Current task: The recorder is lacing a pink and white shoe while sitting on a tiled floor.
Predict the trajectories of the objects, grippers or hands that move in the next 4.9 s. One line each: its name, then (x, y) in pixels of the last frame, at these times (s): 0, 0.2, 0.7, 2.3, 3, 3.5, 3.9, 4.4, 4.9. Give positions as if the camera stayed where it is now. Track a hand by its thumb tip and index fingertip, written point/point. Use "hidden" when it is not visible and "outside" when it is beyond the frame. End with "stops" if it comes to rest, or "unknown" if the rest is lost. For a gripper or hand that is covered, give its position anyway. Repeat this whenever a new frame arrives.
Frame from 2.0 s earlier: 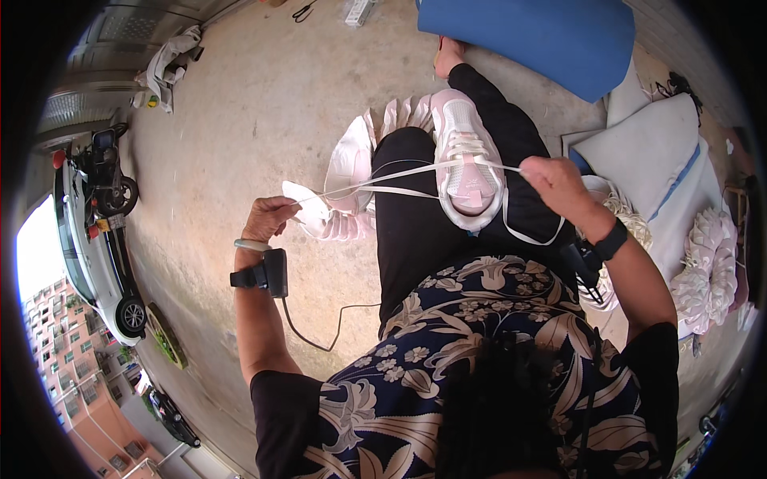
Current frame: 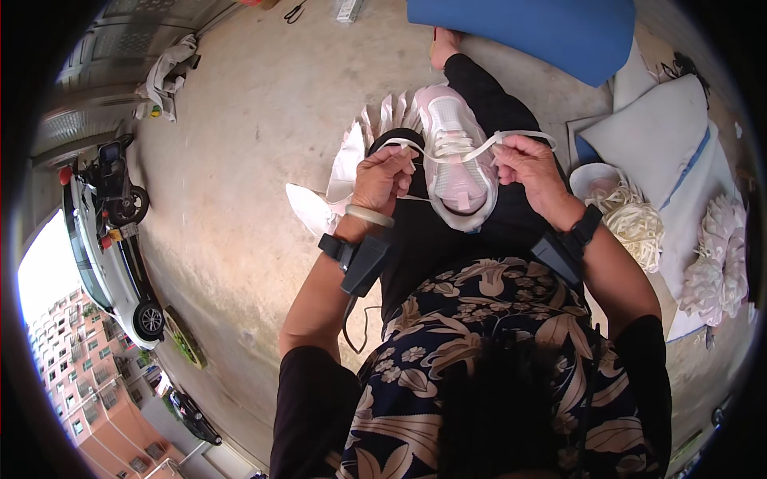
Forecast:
white shoelace: (457, 157) (457, 157) (456, 157) (458, 156) (459, 156) (459, 154) (461, 154) (460, 155) (439, 154)
left hand: (409, 151)/(415, 155) (413, 157)/(418, 156) (422, 168)/(425, 170) (438, 167)/(430, 162) (440, 183)/(429, 169) (438, 180)/(430, 172) (441, 179)/(433, 167) (439, 180)/(434, 164) (433, 178)/(433, 169)
right hand: (496, 148)/(492, 153) (491, 152)/(490, 155) (490, 156)/(492, 155) (489, 177)/(495, 153) (491, 168)/(494, 153) (497, 165)/(504, 156) (498, 164)/(507, 158) (499, 167)/(503, 161) (448, 171)/(452, 166)

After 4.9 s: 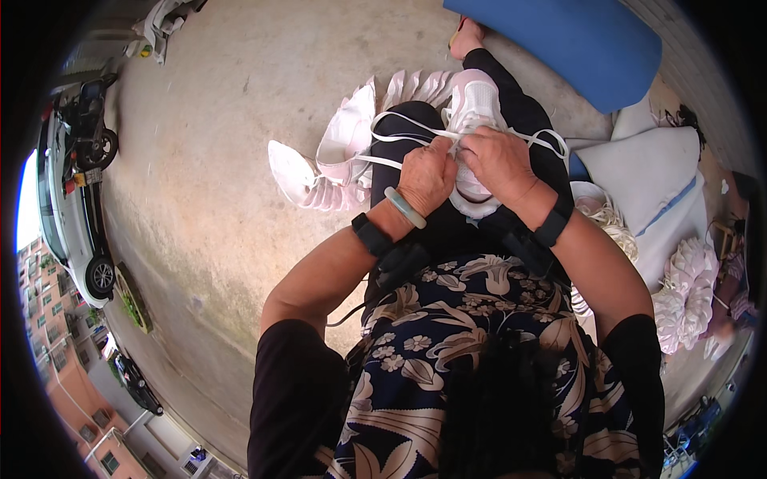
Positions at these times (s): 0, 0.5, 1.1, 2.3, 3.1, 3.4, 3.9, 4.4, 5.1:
pink and white shoe upper: (475, 137) (477, 133) (480, 144) (478, 146) (482, 125) (481, 121) (479, 146) stops
white shoelace: (459, 135) (461, 135) (479, 151) (482, 150) (503, 142) (507, 146) (487, 152) (477, 155) (479, 158)
left hand: (448, 158)/(448, 149) (446, 161)/(449, 150) (452, 165)/(458, 145) (456, 156)/(447, 127) (492, 165)/(494, 153) (500, 164)/(499, 153) (445, 166)/(452, 163) (346, 197)/(344, 189) (399, 189)/(402, 184)
right hand: (465, 154)/(469, 151) (466, 155)/(470, 153) (609, 252)/(608, 251) (538, 222)/(540, 223) (510, 167)/(515, 156) (513, 166)/(517, 156) (511, 173)/(519, 166) (523, 170)/(524, 165) (515, 157)/(515, 149)

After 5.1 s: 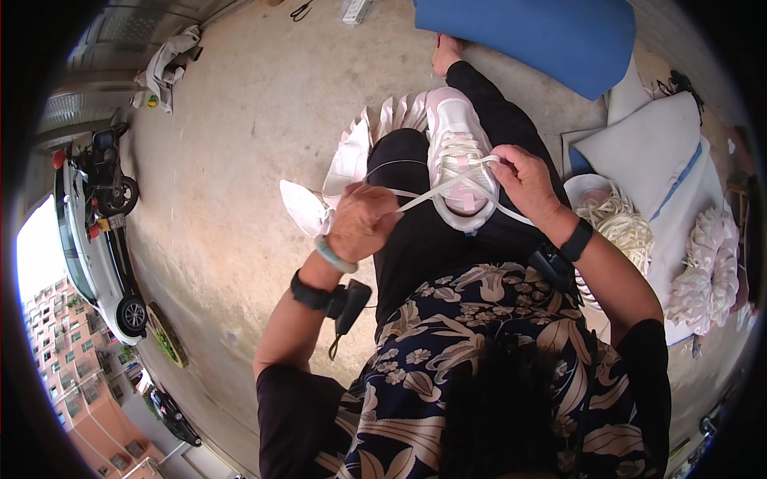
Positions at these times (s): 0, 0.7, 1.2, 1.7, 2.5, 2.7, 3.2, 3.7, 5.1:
left hand: (391, 214)/(392, 209) (381, 208)/(384, 200) (358, 197)/(363, 183) (440, 167)/(449, 155) (431, 170)/(431, 158) (408, 177)/(405, 175) (347, 202)/(350, 200) (326, 222)/(326, 219) (429, 166)/(431, 174)
right hand: (497, 165)/(496, 157) (494, 201)/(503, 185) (510, 197)/(513, 197) (511, 190)/(510, 191) (515, 192)/(512, 193) (529, 199)/(527, 201) (546, 202)/(546, 189) (593, 211)/(591, 199) (497, 150)/(493, 157)

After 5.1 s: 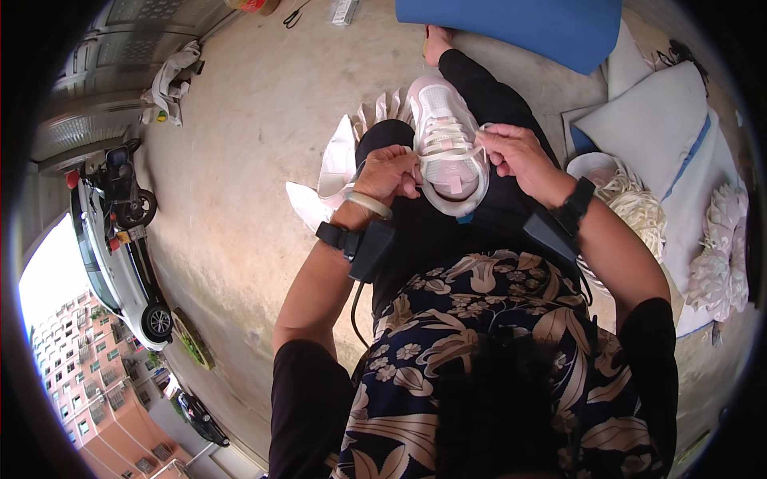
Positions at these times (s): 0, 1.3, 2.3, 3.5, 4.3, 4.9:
pink and white shoe upper: (447, 147) (450, 148) (444, 146) (448, 144) (444, 140) (446, 131)
white shoelace: (448, 152) (450, 153) (435, 140) (434, 135) stops
left hand: (416, 155)/(419, 163) (416, 163)/(419, 164) (421, 155)/(424, 160) (431, 157)/(424, 157) (435, 172)/(424, 159) (426, 165)/(427, 158)
right hand: (480, 132)/(478, 141) (479, 153)/(485, 150) (455, 172)/(447, 151) (459, 170)/(451, 147) (448, 165)/(447, 159) (433, 165)/(436, 161)

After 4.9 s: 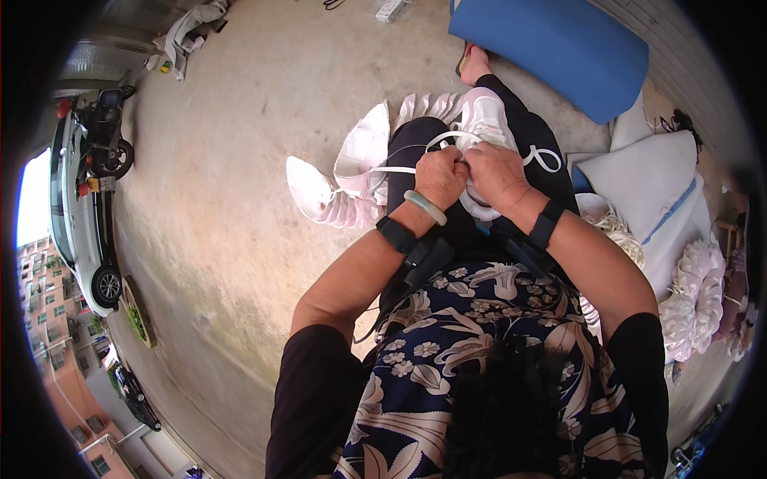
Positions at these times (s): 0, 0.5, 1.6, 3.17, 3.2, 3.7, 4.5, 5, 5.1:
pink and white shoe upper: (485, 139) (491, 152) (488, 139) (483, 153) (487, 151) (488, 152) (499, 161) hidden hidden
white shoelace: (476, 138) (492, 159) (494, 151) (483, 163) (488, 161) (488, 152) (505, 161) hidden hidden
pink and white shoe upper: (362, 148) (362, 148) (362, 148) (362, 148) (368, 145) (346, 108) (466, 156) (490, 148) (492, 149)
left hand: (459, 165)/(460, 159) (464, 170)/(463, 162) (505, 173)/(503, 168) (345, 162)/(330, 162) (342, 163)/(326, 165) (323, 147)/(321, 149) (455, 219)/(447, 185) (492, 216)/(500, 192) (496, 220)/(505, 196)
right hand: (469, 166)/(472, 163) (566, 234)/(571, 233) (514, 178)/(520, 171) (517, 180)/(527, 177) (518, 180)/(528, 178) (523, 162)/(526, 162) (510, 162)/(518, 163) (519, 170)/(525, 151) (512, 172)/(519, 149)

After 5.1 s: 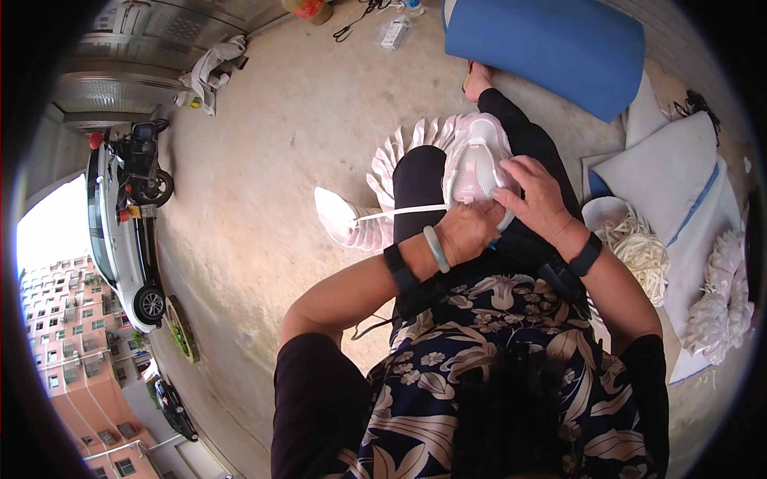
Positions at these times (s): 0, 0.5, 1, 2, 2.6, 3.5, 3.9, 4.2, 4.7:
pink and white shoe upper: (477, 170) (479, 174) (479, 179) (480, 186) stops
white shoelace: hidden hidden hidden hidden (617, 253) (540, 225) (506, 212) (486, 189) (508, 183)
left hand: (493, 237)/(499, 214) (458, 182)/(446, 171) (463, 192)/(453, 181) (438, 191)/(439, 181) (427, 195)/(428, 188) (486, 244)/(494, 231) (428, 217)/(432, 215) (477, 194)/(479, 189) (459, 203)/(461, 200)
right hand: (501, 190)/(508, 165) (506, 189)/(507, 174) (504, 194)/(506, 184) (648, 238)/(645, 239) (610, 260)/(609, 258) (587, 217)/(588, 219) (654, 206)/(655, 207) (510, 197)/(503, 174) (573, 168)/(571, 168)

